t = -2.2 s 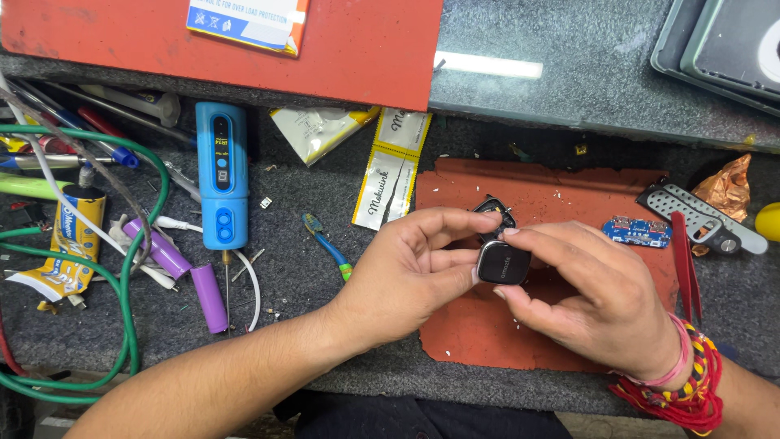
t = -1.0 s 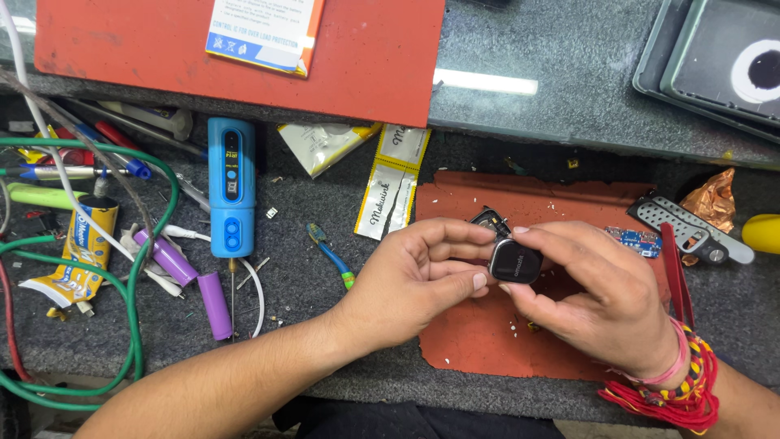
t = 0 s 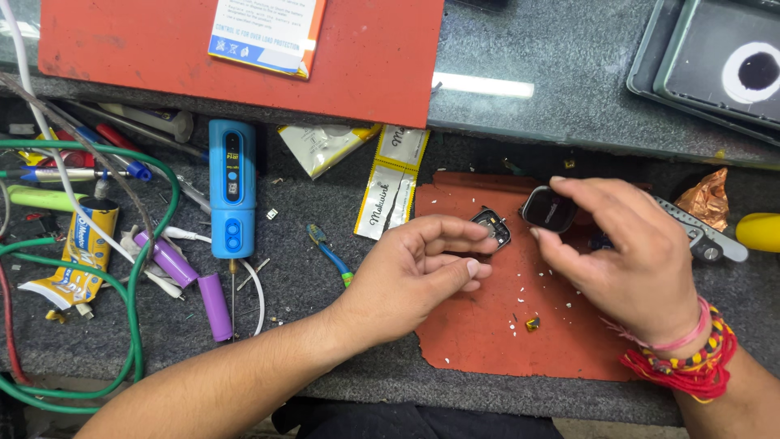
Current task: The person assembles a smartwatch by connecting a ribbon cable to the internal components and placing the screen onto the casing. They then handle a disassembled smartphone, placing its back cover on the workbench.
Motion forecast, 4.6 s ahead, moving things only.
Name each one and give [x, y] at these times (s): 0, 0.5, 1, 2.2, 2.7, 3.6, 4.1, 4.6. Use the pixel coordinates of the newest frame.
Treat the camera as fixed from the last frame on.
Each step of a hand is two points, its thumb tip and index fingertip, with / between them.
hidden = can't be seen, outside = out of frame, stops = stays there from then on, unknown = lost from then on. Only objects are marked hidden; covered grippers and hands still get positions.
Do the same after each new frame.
black smartwatch screen: [548, 210] [545, 210] [545, 214] [555, 207] [564, 204] stops
small blue circuit board: [600, 241] [600, 241] [600, 241] [600, 241] [600, 241] [600, 241] [660, 243] [680, 196]
left hand: [469, 264]/[481, 234] [473, 268]/[483, 239] [473, 265]/[485, 240] [489, 247]/[491, 187] [486, 249]/[501, 180] [486, 240]/[483, 179] [477, 225]/[485, 201] [460, 217]/[474, 193]
right hand: [543, 233]/[558, 184] [539, 240]/[553, 185] [539, 246]/[553, 183] [540, 233]/[562, 171] [561, 243]/[586, 182] [668, 227]/[684, 201] [646, 263]/[658, 230] [693, 217]/[730, 179]

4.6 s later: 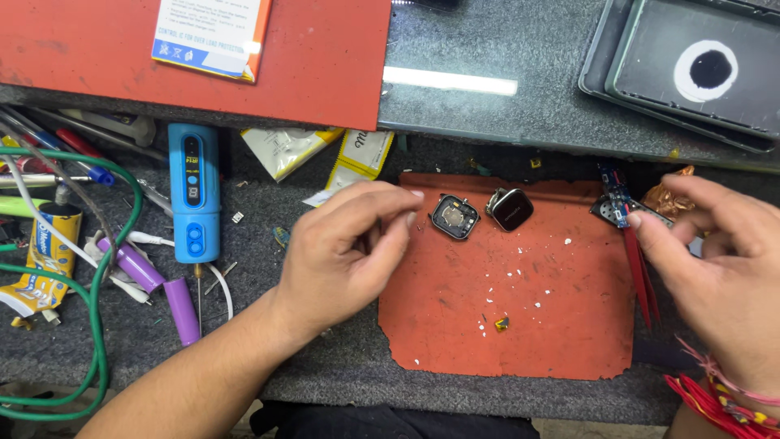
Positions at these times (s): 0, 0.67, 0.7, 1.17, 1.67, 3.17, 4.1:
small blue circuit board: [615, 198] [605, 182] stops
white and yellow Makwink sachet pair: [355, 168] [323, 183] stops
left hand: [404, 221]/[414, 197] outside outside outside outside [31, 43]/[15, 19] unknown
right hand: [637, 218]/[670, 181] [593, 237]/[615, 195] [590, 238]/[611, 196] [573, 243]/[589, 196] [556, 244]/[576, 200] [513, 238]/[531, 188] [516, 240]/[530, 191]

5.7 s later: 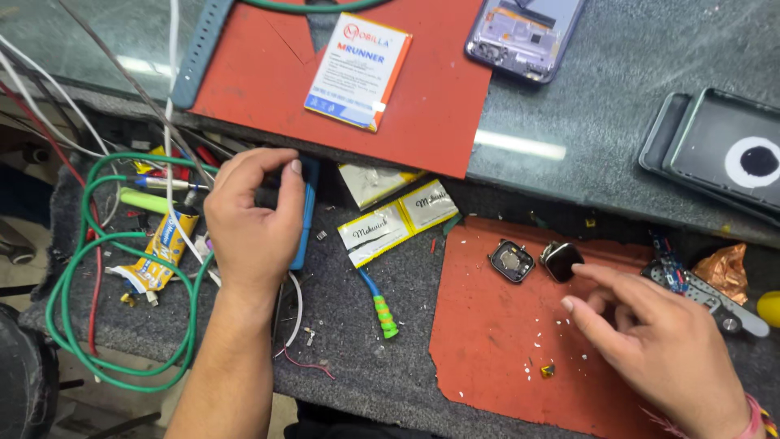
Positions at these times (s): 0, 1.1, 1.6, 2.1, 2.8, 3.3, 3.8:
open smartphone chassis with orange flex cable: hidden hidden hidden hidden [494, 349] [462, 305] [451, 279]
right hand: [570, 306]/[580, 267] [577, 327]/[576, 279] [574, 330]/[574, 287] [572, 329]/[572, 288] [599, 305]/[603, 273] [582, 348]/[576, 318] [531, 419]/[508, 376]

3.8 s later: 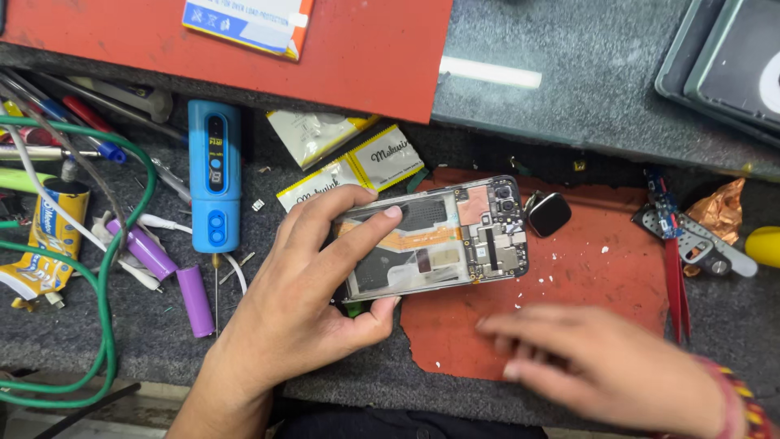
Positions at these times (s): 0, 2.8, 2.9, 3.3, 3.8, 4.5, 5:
open smartphone chassis with orange flex cable: [429, 241] [532, 342] stops
phone display with green backing: hidden hidden hidden [635, 228] [631, 222] [650, 226] [667, 230]
right hand: [520, 375]/[493, 330] [570, 291]/[572, 236] [573, 297]/[575, 236] [639, 291]/[585, 251] [648, 252]/[636, 216] [589, 322]/[609, 286] [664, 316]/[761, 260]

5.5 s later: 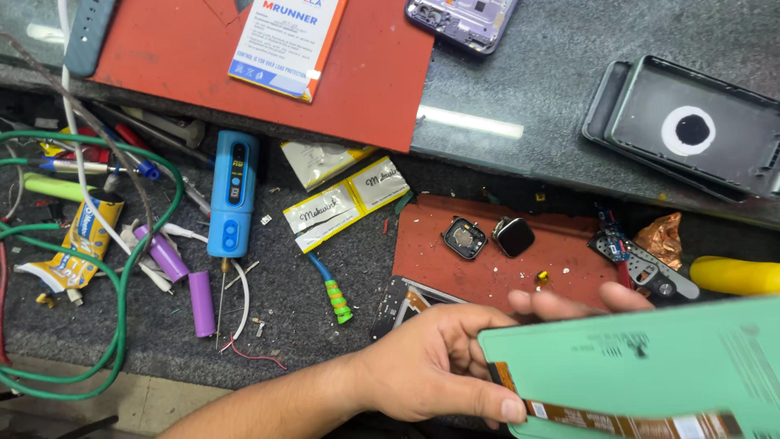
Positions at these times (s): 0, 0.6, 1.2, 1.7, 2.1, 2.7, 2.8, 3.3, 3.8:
open smartphone chassis with orange flex cable: [429, 305] [452, 334] [441, 321] [441, 321] [440, 322] [441, 330] [441, 330] [438, 329] [435, 327]
phone display with green backing: [640, 372] [683, 351] [692, 343] [683, 338] [671, 338] [657, 330] [658, 327] [649, 324] [640, 323]
left hand: [510, 405]/[519, 372] [461, 387]/[499, 328] [440, 366]/[448, 326] [435, 359]/[438, 340] [435, 347]/[448, 321] [432, 345]/[439, 325] [434, 346]/[439, 328] [405, 368]/[397, 341] [398, 350]/[405, 320]
right hand: [673, 341]/[606, 276] [637, 425]/[691, 272] [662, 415]/[704, 274] [650, 411]/[692, 259] [636, 418]/[675, 261] [610, 395]/[656, 250] [612, 396]/[655, 251] [604, 393]/[647, 250] [591, 387]/[638, 249]

